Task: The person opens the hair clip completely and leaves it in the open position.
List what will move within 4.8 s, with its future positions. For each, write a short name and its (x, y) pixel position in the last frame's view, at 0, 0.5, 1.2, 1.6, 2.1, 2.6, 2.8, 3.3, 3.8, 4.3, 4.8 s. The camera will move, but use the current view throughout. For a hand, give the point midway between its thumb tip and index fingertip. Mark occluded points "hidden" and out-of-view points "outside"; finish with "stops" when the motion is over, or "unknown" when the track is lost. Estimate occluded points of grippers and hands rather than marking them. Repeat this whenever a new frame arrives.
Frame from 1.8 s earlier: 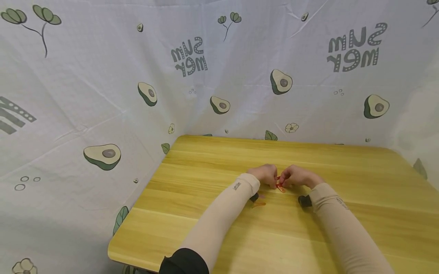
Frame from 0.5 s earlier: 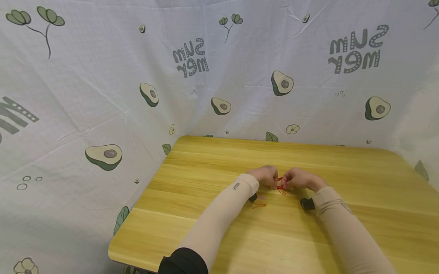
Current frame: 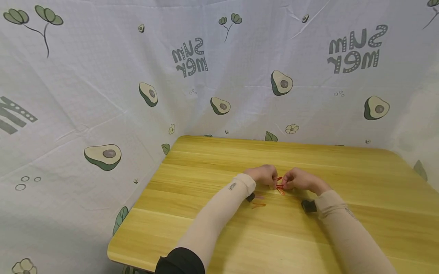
dark red-brown hair clip: (280, 186) (279, 186) (276, 186) (274, 188) (271, 187) (270, 188) (270, 188) (269, 188) stops
right hand: (293, 188) (292, 189) (289, 188) (287, 190) (284, 190) (283, 191) (282, 191) stops

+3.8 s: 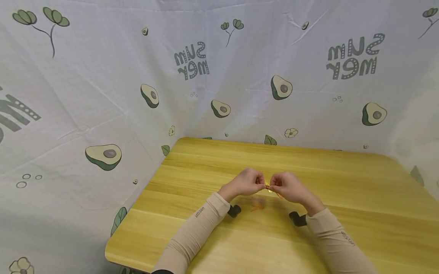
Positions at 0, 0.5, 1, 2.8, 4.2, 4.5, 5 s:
dark red-brown hair clip: (268, 187) (266, 187) (266, 188) (261, 205) (260, 213) stops
left hand: (272, 189) (272, 188) (272, 190) (263, 209) (263, 217) stops
right hand: (279, 190) (278, 190) (279, 191) (276, 207) (275, 215) stops

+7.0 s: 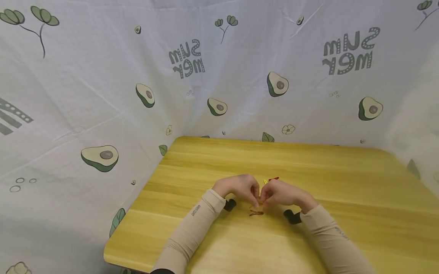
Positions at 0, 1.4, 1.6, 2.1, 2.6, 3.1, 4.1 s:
left hand: (265, 205) (280, 184) (282, 185) (283, 189) (284, 191) (282, 191) (281, 190)
right hand: (274, 206) (291, 189) stops

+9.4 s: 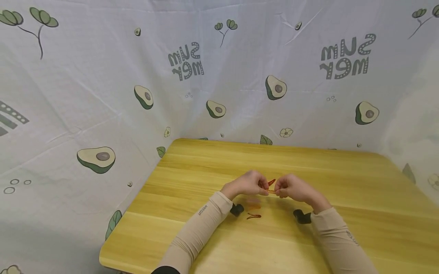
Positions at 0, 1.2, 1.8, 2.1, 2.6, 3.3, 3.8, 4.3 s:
peach-orange hair clip: (272, 192) (271, 198) (270, 199) stops
left hand: (277, 194) (276, 199) (275, 201) (275, 201) (275, 202) stops

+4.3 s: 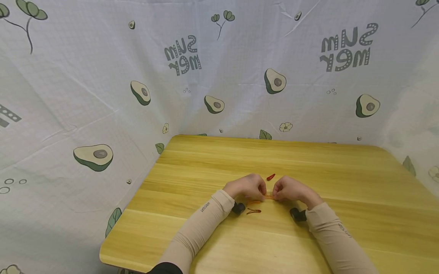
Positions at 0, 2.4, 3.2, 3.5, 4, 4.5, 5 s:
right hand: (284, 198) (286, 195) (286, 180) (284, 173) (283, 174) (284, 176) (284, 177)

